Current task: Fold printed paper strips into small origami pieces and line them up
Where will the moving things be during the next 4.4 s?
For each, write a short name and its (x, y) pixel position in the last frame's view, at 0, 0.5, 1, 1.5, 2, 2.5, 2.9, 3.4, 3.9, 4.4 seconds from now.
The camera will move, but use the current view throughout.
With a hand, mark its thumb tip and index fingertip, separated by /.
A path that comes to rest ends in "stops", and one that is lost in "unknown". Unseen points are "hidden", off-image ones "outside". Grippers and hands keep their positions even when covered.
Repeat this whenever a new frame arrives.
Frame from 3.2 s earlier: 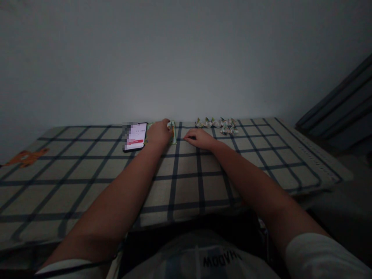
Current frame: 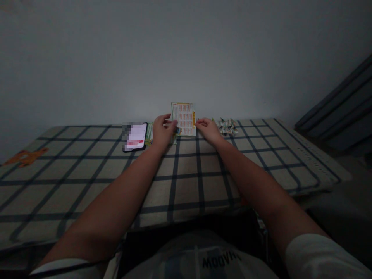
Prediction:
left hand: (176, 122)/(171, 116) (176, 122)/(175, 120) (177, 122)/(176, 120) (177, 122)/(176, 118) (181, 123)/(177, 119) (180, 123)/(175, 123) (182, 124)/(179, 119) (182, 123)/(180, 122) stops
right hand: (195, 124)/(196, 125) (197, 122)/(198, 121) (199, 120)/(200, 116) (196, 121)/(195, 123) (198, 118)/(197, 123) (199, 117)/(198, 113) (199, 118)/(198, 118) stops

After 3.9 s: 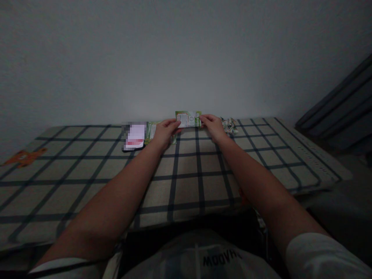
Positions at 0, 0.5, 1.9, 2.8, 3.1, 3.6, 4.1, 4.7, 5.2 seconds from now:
green and white printed paper sheet: (188, 119) (188, 119) (189, 120) (186, 131) (188, 134) (191, 132) (189, 124) stops
left hand: (182, 122)/(179, 121) (181, 122)/(179, 121) (182, 122)/(180, 123) (181, 124)/(181, 121) (185, 128)/(186, 128) (187, 128)/(186, 128) (183, 122)/(182, 122) stops
right hand: (199, 116)/(198, 118) (199, 117)/(198, 118) (200, 116)/(199, 117) (194, 124)/(193, 126) (194, 125)/(193, 126) (195, 119)/(195, 119) (191, 124)/(191, 127) (192, 124)/(194, 128) (193, 122)/(196, 127)

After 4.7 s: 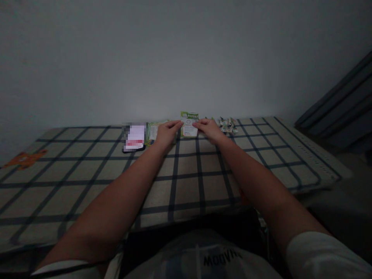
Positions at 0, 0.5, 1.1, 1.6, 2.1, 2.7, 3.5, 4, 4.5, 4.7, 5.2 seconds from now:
right hand: (192, 124)/(194, 128) (193, 122)/(196, 127) (193, 123)/(193, 126) (193, 124)/(193, 126) (192, 124)/(194, 127) (192, 124)/(192, 126) (194, 121)/(195, 124) (196, 119)/(196, 121) (196, 119)/(197, 121) stops

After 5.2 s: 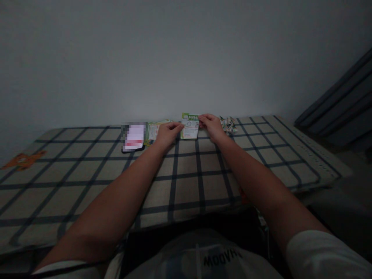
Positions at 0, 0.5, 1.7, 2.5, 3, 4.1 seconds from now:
green and white printed paper sheet: (189, 126) (190, 126) (185, 121) (183, 119) (183, 120) (188, 123)
left hand: (184, 126)/(184, 126) (185, 127)/(184, 126) (179, 121)/(178, 122) (177, 121)/(176, 121) (177, 120)/(177, 121) (182, 123)/(180, 123)
right hand: (197, 116)/(198, 119) (198, 114)/(200, 119) (191, 125)/(191, 126) (190, 129)/(189, 127) (190, 129)/(191, 128) (193, 121)/(195, 122)

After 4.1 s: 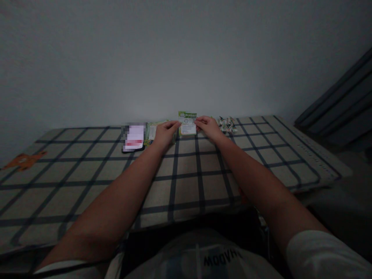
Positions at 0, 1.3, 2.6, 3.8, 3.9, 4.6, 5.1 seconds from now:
right hand: (193, 121)/(194, 122) (195, 120)/(195, 118) (196, 118)/(196, 118) (193, 124)/(192, 123) (193, 124)/(191, 124) (192, 127)/(190, 124) (191, 129)/(189, 126)

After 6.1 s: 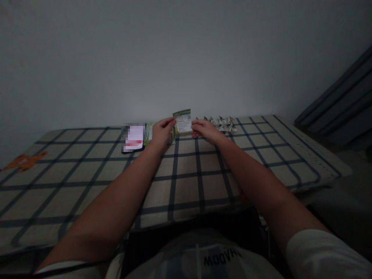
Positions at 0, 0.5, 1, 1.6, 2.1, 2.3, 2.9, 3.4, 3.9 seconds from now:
green and white printed paper sheet: (183, 121) (186, 124) (186, 125) (183, 121) (186, 123) (186, 123) (187, 127) (187, 132) (187, 136)
left hand: (176, 122)/(174, 119) (180, 124)/(179, 121) (181, 126)/(181, 128) (179, 127)/(179, 126) (177, 120)/(181, 130) (185, 127)/(181, 132) (187, 131)/(186, 131) stops

